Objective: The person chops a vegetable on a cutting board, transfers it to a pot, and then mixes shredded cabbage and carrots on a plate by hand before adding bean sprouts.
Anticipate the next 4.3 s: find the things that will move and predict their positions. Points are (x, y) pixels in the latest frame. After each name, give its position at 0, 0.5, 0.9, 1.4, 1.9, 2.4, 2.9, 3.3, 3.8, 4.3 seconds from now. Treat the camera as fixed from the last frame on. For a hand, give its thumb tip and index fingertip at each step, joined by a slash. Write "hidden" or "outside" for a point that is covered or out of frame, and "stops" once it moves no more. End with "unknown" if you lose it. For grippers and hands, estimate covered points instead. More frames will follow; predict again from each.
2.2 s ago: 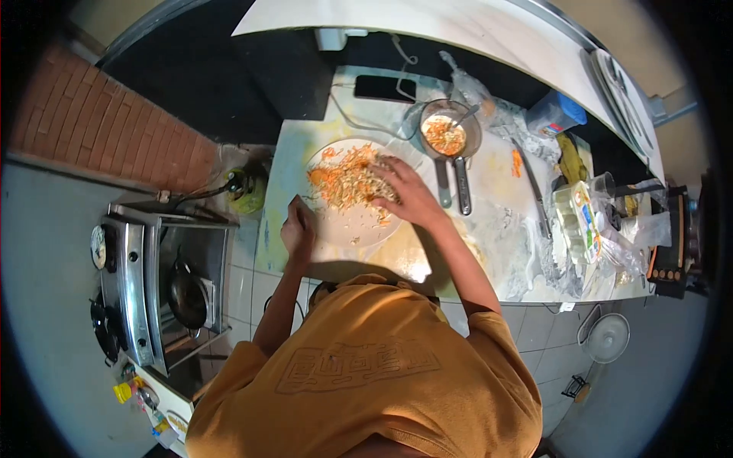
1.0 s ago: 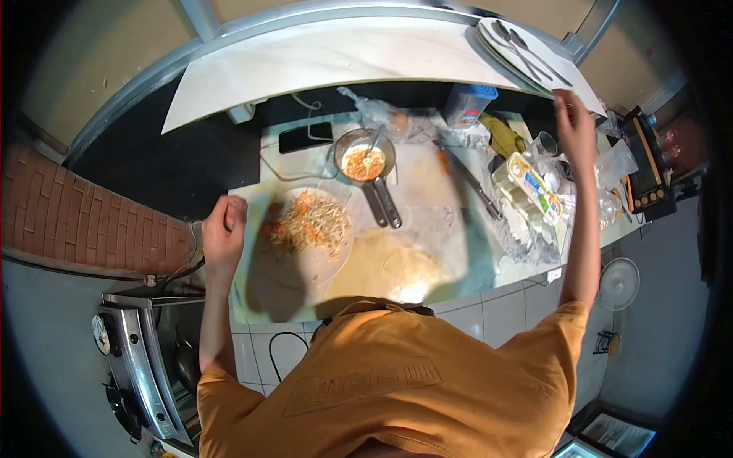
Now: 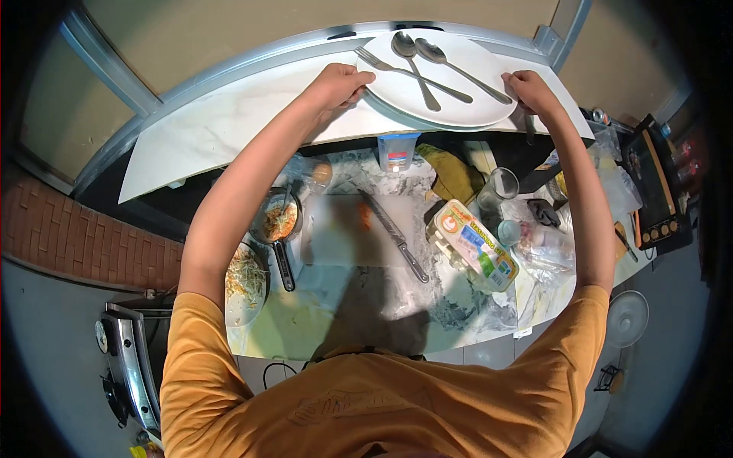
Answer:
white plate with fork and spoons: (436, 77) (431, 72) (420, 44) (290, 73) (227, 116) (220, 124) stops
left hand: (376, 75)/(361, 87) (366, 69)/(352, 81) (341, 44)/(330, 57) (219, 94)/(210, 110) (177, 138)/(172, 152) (179, 141)/(173, 154) (141, 207)/(142, 213) (206, 303)/(209, 300) (202, 293)/(209, 287) (198, 300)/(208, 289)
right hand: (500, 70)/(506, 86) (496, 64)/(502, 79) (494, 38)/(504, 56) (363, 43)/(379, 61) (284, 82)/(297, 92) (278, 89)/(295, 100) (203, 175)/(219, 171) (230, 292)/(221, 268) (235, 276)/(234, 260) (225, 287)/(219, 268)

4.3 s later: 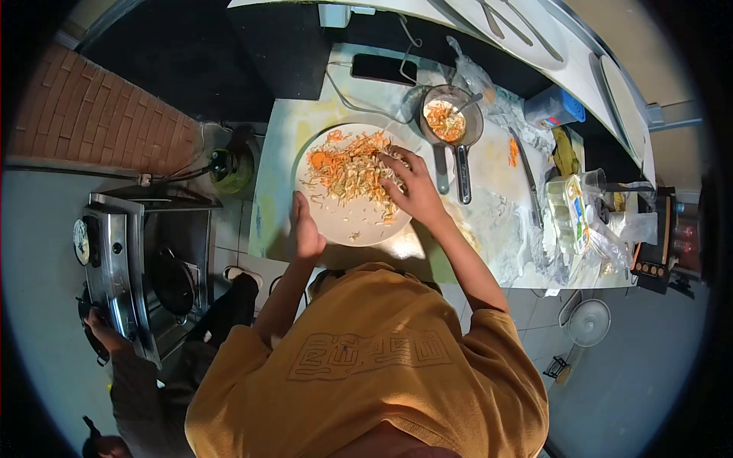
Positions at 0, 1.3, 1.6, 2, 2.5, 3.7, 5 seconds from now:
round plate of shredded vegetables: (355, 184) (525, 208) (532, 195) (543, 189) (545, 182) (543, 186) (538, 193)
handful of bean sprouts: (387, 172) (584, 207) (599, 191) (630, 187) (645, 177) (646, 136) (646, 136)
round carrot slices: (317, 159) (533, 172) (543, 155) (556, 148) stops
left hand: (299, 191)/(310, 177) (512, 204)/(505, 186) (522, 182)/(514, 169) (536, 172)/(530, 160) (539, 163)/(530, 150) (537, 161)/(533, 149) (535, 159)/(527, 150)
right hand: (384, 181)/(384, 153) (602, 200)/(594, 190) (616, 184)/(607, 170) (645, 179)/(635, 163) (660, 170)/(650, 152) (621, 179)/(620, 161) (601, 185)/(595, 171)

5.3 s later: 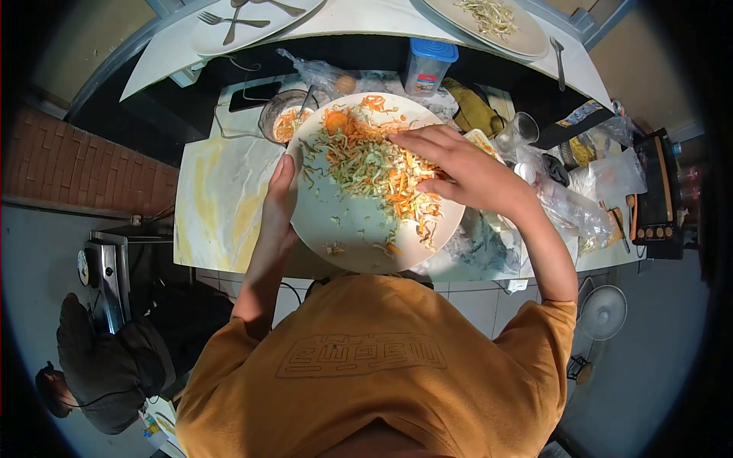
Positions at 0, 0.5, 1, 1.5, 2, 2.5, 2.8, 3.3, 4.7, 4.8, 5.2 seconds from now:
pinch of shredded carrots: (419, 158) (432, 152) (435, 123) (439, 129) (411, 163) (423, 157) (446, 120) outside (449, 25) stops
left hand: (289, 152)/(310, 140) (288, 153)/(310, 143) (287, 154)/(309, 142) (285, 155)/(309, 143) (284, 154)/(307, 142) (284, 150)/(308, 137) (276, 154)/(310, 135) stops
right hand: (421, 183)/(397, 134) (437, 158)/(422, 138) (428, 131)/(420, 117) (439, 119)/(426, 117) (415, 174)/(393, 142) (426, 154)/(413, 140) (438, 138)/(430, 121) (465, 2)/outside (504, 12)/(486, 2) (496, 25)/(478, 13) (417, 104)/(402, 98)

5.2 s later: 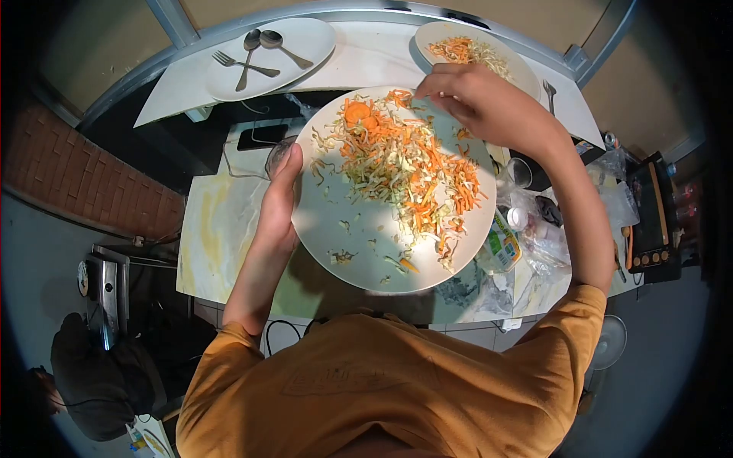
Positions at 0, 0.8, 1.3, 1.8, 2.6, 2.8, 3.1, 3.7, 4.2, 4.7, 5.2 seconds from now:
pinch of shredded carrots and cabbage: hidden hidden hidden hidden (452, 168) (445, 176) (443, 181) (454, 175) (441, 176) (455, 162) (471, 135)
left hand: (294, 143)/(322, 135) (299, 145)/(335, 137) (297, 145)/(333, 137) (304, 147)/(336, 143) (301, 150)/(332, 144) (301, 149)/(331, 143) (298, 156)/(325, 149) (295, 153)/(327, 148) (296, 153)/(326, 147) (297, 153)/(328, 146) (299, 149)/(332, 143)
right hand: (436, 99)/(422, 93) (462, 31)/(458, 29) (440, 34)/(443, 33) (394, 128)/(374, 120) (470, 162)/(456, 149) (452, 179)/(445, 161) (448, 232)/(442, 203) (472, 169)/(462, 162) (454, 185)/(434, 154) (464, 160)/(454, 145) (474, 130)/(462, 122)

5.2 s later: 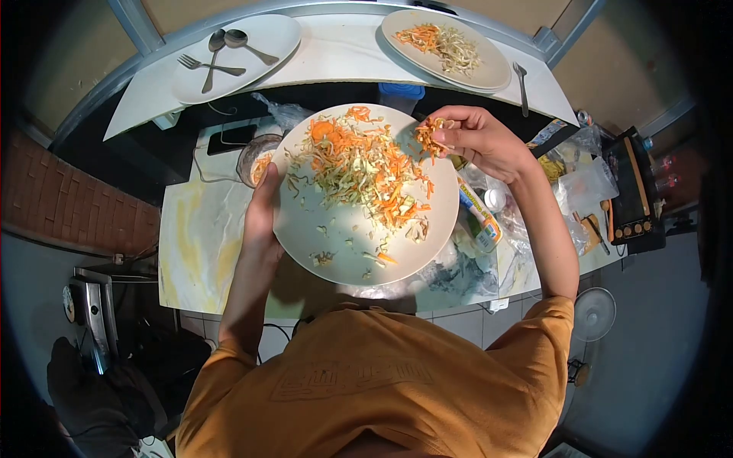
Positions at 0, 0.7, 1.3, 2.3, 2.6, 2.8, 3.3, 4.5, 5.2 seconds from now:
pinch of shredded carrots and cabbage: (433, 136) (411, 148) (436, 123) (451, 31) (438, 39) stops
right hand: (435, 132)/(423, 125) (418, 145)/(406, 133) (436, 124)/(424, 113) (459, 15)/(452, 12) (480, 20)/(465, 12) (482, 24)/(466, 16) (483, 31)/(473, 22) (448, 152)/(445, 144) (437, 77)/(426, 63)

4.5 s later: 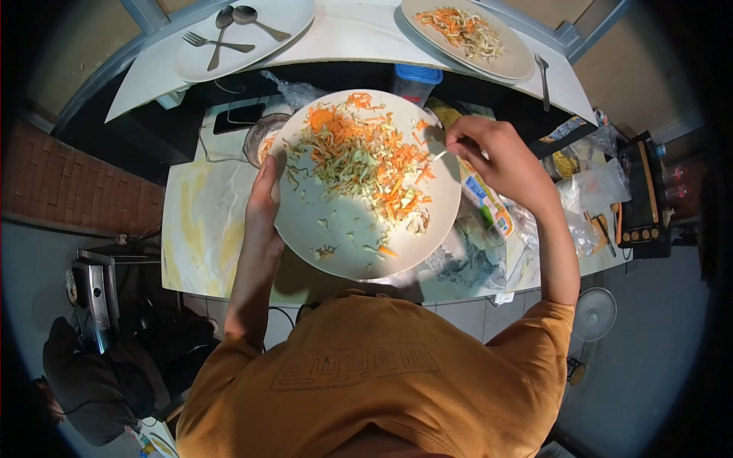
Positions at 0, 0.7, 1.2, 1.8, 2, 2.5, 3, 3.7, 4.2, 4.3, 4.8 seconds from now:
round plate of shredded vegetables: (365, 184) (364, 184) (369, 191) (376, 201) (367, 194) (372, 209) (369, 201) (369, 201) (364, 194) stops
round carrot slices: (321, 118) (320, 119) (336, 128) (345, 135) (336, 127) (350, 139) (351, 150) (350, 148) (381, 121) (383, 120) (447, 31)
left hand: (270, 155)/(293, 143) (272, 153)/(300, 140) (281, 155)/(305, 146) (290, 162)/(316, 152) (282, 155)/(309, 145) (294, 161)/(320, 154) (295, 158)/(320, 151) (297, 156)/(321, 152) (285, 154)/(313, 146) stops
right hand: (460, 146)/(457, 138) (452, 65)/(440, 49) (385, 152)/(369, 135) (421, 146)/(387, 145) (428, 141)/(394, 134) (360, 144)/(347, 127) (362, 143)/(351, 129) (359, 148)/(353, 138) (392, 120)/(387, 114) (395, 119)/(390, 113) (462, 34)/(452, 24)

